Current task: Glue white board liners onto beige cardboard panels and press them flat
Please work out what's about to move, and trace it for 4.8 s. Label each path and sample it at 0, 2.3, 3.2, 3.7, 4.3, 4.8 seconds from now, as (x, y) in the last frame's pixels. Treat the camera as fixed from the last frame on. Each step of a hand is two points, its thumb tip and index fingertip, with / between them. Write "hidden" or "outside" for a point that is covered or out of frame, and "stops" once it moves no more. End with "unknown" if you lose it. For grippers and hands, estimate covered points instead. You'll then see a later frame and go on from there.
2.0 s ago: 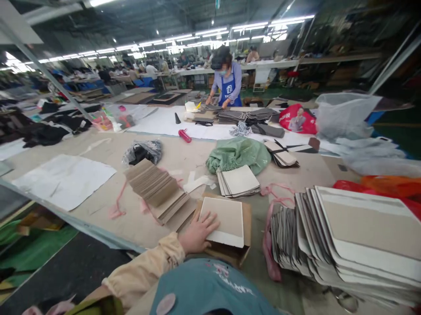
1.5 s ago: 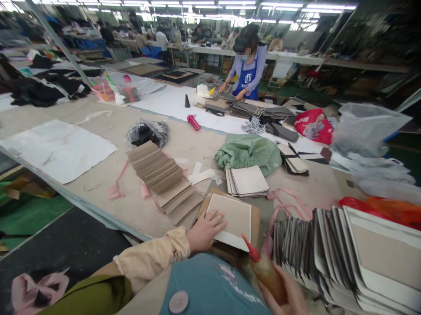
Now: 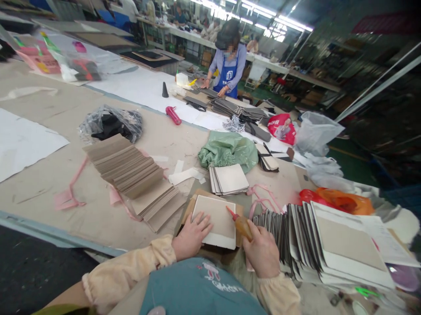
amber glue bottle with red nozzle: (242, 227) hidden hidden (293, 293) stops
thin white strip: (195, 174) (195, 174) (202, 170) (212, 215) (214, 251) (217, 244)
left hand: (204, 246)/(214, 225) (190, 185)/(188, 182) (200, 168)/(200, 170) (215, 218)/(213, 223) (212, 263)/(203, 260) (204, 249)/(194, 251)

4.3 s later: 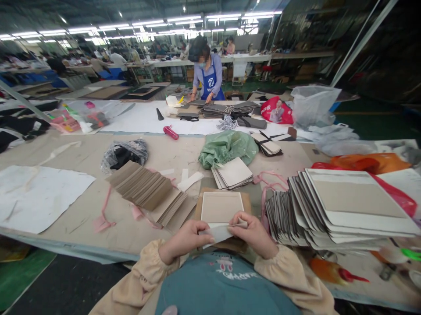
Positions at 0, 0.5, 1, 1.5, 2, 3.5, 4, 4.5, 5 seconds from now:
thin white strip: (219, 233) (224, 229) (222, 204) (222, 197) stops
left hand: (217, 241)/(211, 242) (210, 234)/(204, 238) (205, 204)/(203, 209) (206, 197)/(204, 201) stops
right hand: (228, 229)/(234, 228) (241, 223)/(243, 223) (238, 203)/(240, 201) (236, 197)/(239, 194) (236, 197)/(239, 192) (236, 197)/(236, 196) (237, 197)/(235, 195) (236, 198)/(237, 192) (218, 215)/(218, 198)

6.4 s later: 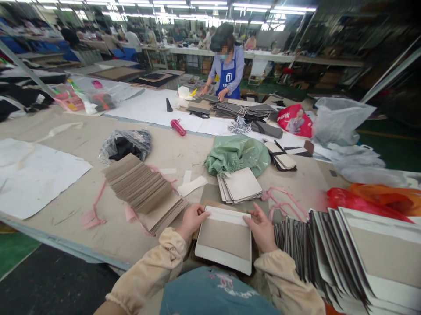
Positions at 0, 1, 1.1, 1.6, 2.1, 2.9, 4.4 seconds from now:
beige panel with white board liner: (224, 238) (245, 268) (245, 273) (249, 286) (252, 287) (254, 286) (251, 278)
thin white strip: (227, 217) (241, 232) (240, 235) (242, 244) (245, 246) (248, 247) (248, 244)
left hand: (209, 213)/(203, 215) (220, 223)/(219, 222) (220, 226)/(219, 224) (222, 238)/(223, 230) (222, 238)/(225, 230) (227, 237)/(230, 229) (225, 232)/(230, 229)
right hand: (246, 215)/(254, 204) (272, 238)/(261, 225) (271, 241)/(259, 231) (273, 251)/(262, 240) (278, 253)/(266, 238) (282, 244)/(275, 245) (274, 245)/(270, 237)

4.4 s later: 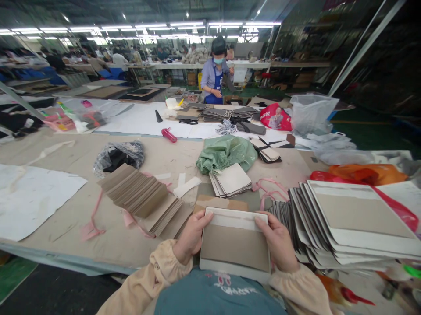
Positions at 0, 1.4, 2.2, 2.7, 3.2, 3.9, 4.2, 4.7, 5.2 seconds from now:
beige panel with white board liner: (236, 243) (233, 243) (233, 240) (232, 242) (232, 241) (217, 225) stops
thin white strip: (236, 221) (233, 222) (231, 219) (231, 221) (231, 220) (218, 210) stops
left hand: (214, 213)/(219, 212) (214, 213)/(216, 212) (212, 212)/(214, 210) (211, 214)/(215, 210) (213, 212)/(214, 213) (204, 203)/(203, 203) (205, 221)/(198, 201) (202, 239)/(201, 217) (202, 236)/(201, 217)
right hand: (257, 218)/(255, 215) (251, 221)/(264, 203) (255, 215)/(261, 203) (252, 218)/(250, 215) (253, 218)/(251, 217) (237, 219)/(241, 209) (238, 221)/(242, 209) (238, 238)/(237, 222) (237, 238)/(236, 223)

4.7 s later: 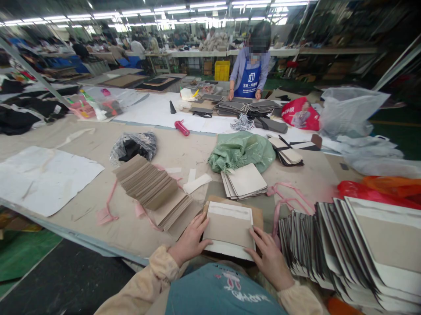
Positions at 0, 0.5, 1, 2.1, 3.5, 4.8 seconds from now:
left hand: (210, 242)/(210, 218) (210, 238)/(211, 219) (211, 236)/(211, 220) (208, 210)/(208, 211) stops
right hand: (249, 248)/(249, 229) (248, 247)/(248, 231) (248, 246)/(248, 230) (255, 221)/(255, 217) stops

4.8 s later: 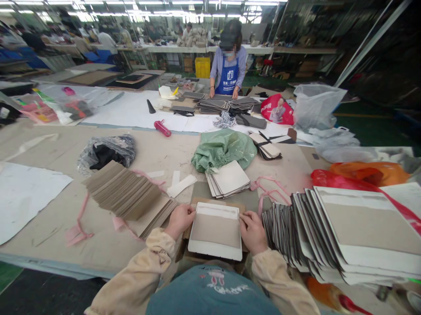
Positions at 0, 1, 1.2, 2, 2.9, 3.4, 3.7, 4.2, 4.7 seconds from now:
right hand: (242, 219)/(238, 215) (238, 220)/(239, 215) (238, 220)/(239, 215) (239, 220)/(239, 215) (218, 226)/(223, 207) (209, 232)/(213, 211) (206, 235)/(207, 213) (200, 235)/(203, 213) (197, 234)/(199, 213)

